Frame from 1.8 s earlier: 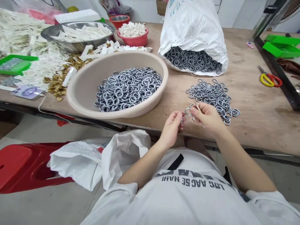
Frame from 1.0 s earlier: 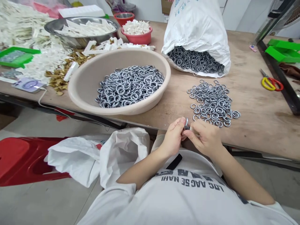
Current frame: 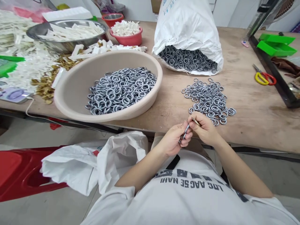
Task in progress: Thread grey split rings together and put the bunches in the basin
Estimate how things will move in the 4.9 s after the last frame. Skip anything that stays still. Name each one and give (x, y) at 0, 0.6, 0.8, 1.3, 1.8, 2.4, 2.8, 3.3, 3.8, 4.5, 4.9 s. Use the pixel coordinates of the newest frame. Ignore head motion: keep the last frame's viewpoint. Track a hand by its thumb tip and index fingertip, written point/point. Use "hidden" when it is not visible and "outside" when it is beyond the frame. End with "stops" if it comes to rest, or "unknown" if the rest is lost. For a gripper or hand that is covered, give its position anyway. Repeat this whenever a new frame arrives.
small white-handled knife: (195, 121) (184, 129) (186, 125) (194, 109) (189, 126) (184, 130) (183, 125) (192, 108) (192, 107) (196, 120) (188, 131)
bunch of grey rings: (185, 133) (179, 129) (179, 127) (173, 132) (183, 125) (178, 127) (178, 126) (173, 131) (175, 131) (183, 131) (182, 130)
left hand: (188, 120)/(189, 132) (178, 116)/(179, 128) (179, 120)/(179, 132) (175, 120)/(177, 123) (180, 119)/(182, 130) (178, 118)/(178, 132) (180, 121)/(179, 134) (176, 121)/(180, 119) (180, 117)/(181, 120) (185, 120)/(186, 130) (183, 120)/(183, 130)
right hand: (187, 124)/(188, 126) (180, 133)/(186, 136) (185, 123)/(189, 128) (190, 111)/(192, 113) (182, 126)/(184, 124) (181, 131)/(185, 134) (183, 124)/(191, 131) (190, 110)/(195, 111) (188, 110)/(190, 113) (188, 124)/(187, 123) (184, 134)/(191, 136)

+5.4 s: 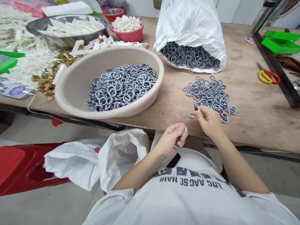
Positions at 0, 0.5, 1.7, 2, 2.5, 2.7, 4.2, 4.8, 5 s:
small white-handled knife: (197, 109) (195, 112) (189, 130) (190, 130) (209, 100) (201, 101) (190, 126) (202, 104) (193, 105)
bunch of grey rings: (181, 134) (174, 127) (183, 128) (183, 128) (156, 98) hidden hidden hidden hidden
bunch of grey rings: hidden hidden hidden hidden hidden hidden (187, 119) (185, 128) (182, 123)
left hand: (185, 123)/(182, 133) (180, 119)/(176, 124) (180, 119)/(182, 130) (181, 120)/(182, 131) (155, 94)/(157, 103) (138, 72)/(128, 61) (186, 113)/(183, 128) (185, 122)/(184, 136) (181, 118)/(186, 120)
right hand: (191, 113)/(195, 117) (188, 114)/(191, 114) (185, 133)/(196, 138) (184, 134)/(196, 139) (201, 103)/(207, 102) (197, 103)/(201, 102) (186, 128)/(194, 132) (198, 103)/(203, 108) (192, 107)/(196, 105)

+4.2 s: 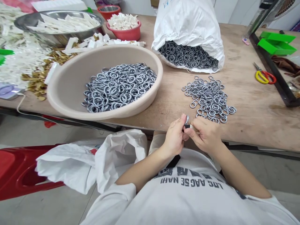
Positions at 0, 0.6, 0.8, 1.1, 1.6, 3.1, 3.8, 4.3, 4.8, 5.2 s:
small white-handled knife: (190, 126) (201, 104) (192, 105) (191, 112) (190, 121) (197, 113) (189, 126) (203, 107) (194, 107) (189, 103)
bunch of grey rings: (187, 120) (185, 129) (181, 124) (184, 118) (181, 121) (188, 126) (184, 124) (188, 130) (175, 123) (178, 130)
left hand: (186, 114)/(183, 128) (185, 122)/(184, 136) (181, 119)/(186, 121) (182, 113)/(184, 117) (181, 112)/(181, 124) (188, 115)/(192, 128) (185, 115)/(182, 127) (190, 121)/(187, 132) (178, 112)/(180, 116) (184, 113)/(181, 118)
right hand: (186, 128)/(194, 133) (198, 103)/(202, 108) (191, 107)/(195, 105) (185, 110)/(187, 119) (185, 123)/(190, 126) (192, 115)/(190, 119) (186, 127)/(191, 132) (200, 106)/(203, 111) (191, 108)/(195, 103) (188, 106)/(191, 105)

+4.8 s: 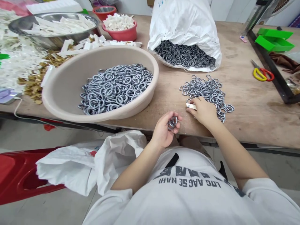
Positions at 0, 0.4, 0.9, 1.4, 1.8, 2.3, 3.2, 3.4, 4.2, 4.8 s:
small white-handled knife: (191, 106) (186, 103) (193, 121) (192, 116) (185, 128) (196, 104) (195, 114) (189, 123) (199, 105) (196, 113)
bunch of grey rings: (172, 123) (175, 130) (183, 121) (182, 126) (180, 125) (173, 130) (184, 126) (181, 124) (176, 129) (184, 125)
left hand: (175, 113)/(177, 116) (181, 114)/(178, 118) (183, 116)/(183, 125) (181, 117)/(181, 129) (180, 118)/(181, 129) (175, 117)/(176, 123) (187, 118)/(183, 130) (183, 116)/(181, 128) (179, 120)/(184, 120) (186, 114)/(188, 121)
right hand: (189, 107)/(193, 103) (186, 106)/(188, 104) (185, 123)/(187, 117) (185, 121)/(187, 123) (182, 131)/(190, 136) (195, 106)/(199, 105) (188, 115)/(187, 117) (188, 123)/(189, 126) (197, 107)/(201, 107) (189, 115)/(188, 118)

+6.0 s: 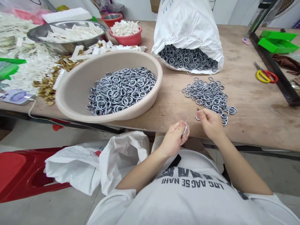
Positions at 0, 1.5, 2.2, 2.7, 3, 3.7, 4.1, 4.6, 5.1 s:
small white-handled knife: (199, 111) (197, 122) (191, 128) (235, 105) (236, 107) (205, 118) (201, 115) (195, 127) (198, 126)
bunch of grey rings: (185, 131) (186, 134) (186, 130) (177, 131) (179, 128) (190, 120) (192, 126) (189, 128) (189, 131)
left hand: (183, 117)/(183, 133) (193, 121)/(190, 129) (190, 119)/(187, 128) (184, 123)/(185, 124) (183, 117)/(183, 120) (195, 118)/(196, 120) (194, 119)/(193, 125) (191, 118)/(188, 127) (193, 124)/(191, 129)
right hand: (197, 114)/(202, 124) (191, 123)/(193, 120) (187, 130)/(196, 136) (226, 105)/(230, 105) (232, 108)/(233, 107) (199, 116)/(195, 115) (197, 116)/(193, 117) (191, 130)/(200, 136) (192, 125)/(192, 122)

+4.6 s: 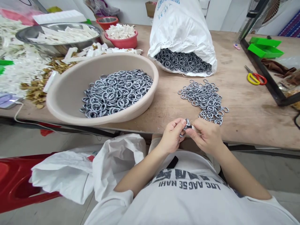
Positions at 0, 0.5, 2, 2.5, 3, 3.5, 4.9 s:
small white-handled knife: (191, 127) (194, 126) (209, 111) (219, 85) (191, 81) hidden (188, 127)
left hand: (186, 119)/(184, 127) (188, 124)/(186, 130) (127, 87)/(120, 91) (117, 86)/(108, 92) (118, 89)/(107, 81) (169, 99)/(171, 99) (185, 129)/(183, 133)
right hand: (186, 130)/(196, 135) (187, 125)/(188, 122) (201, 110)/(204, 115) (216, 84)/(214, 85) (187, 81)/(188, 81) unknown

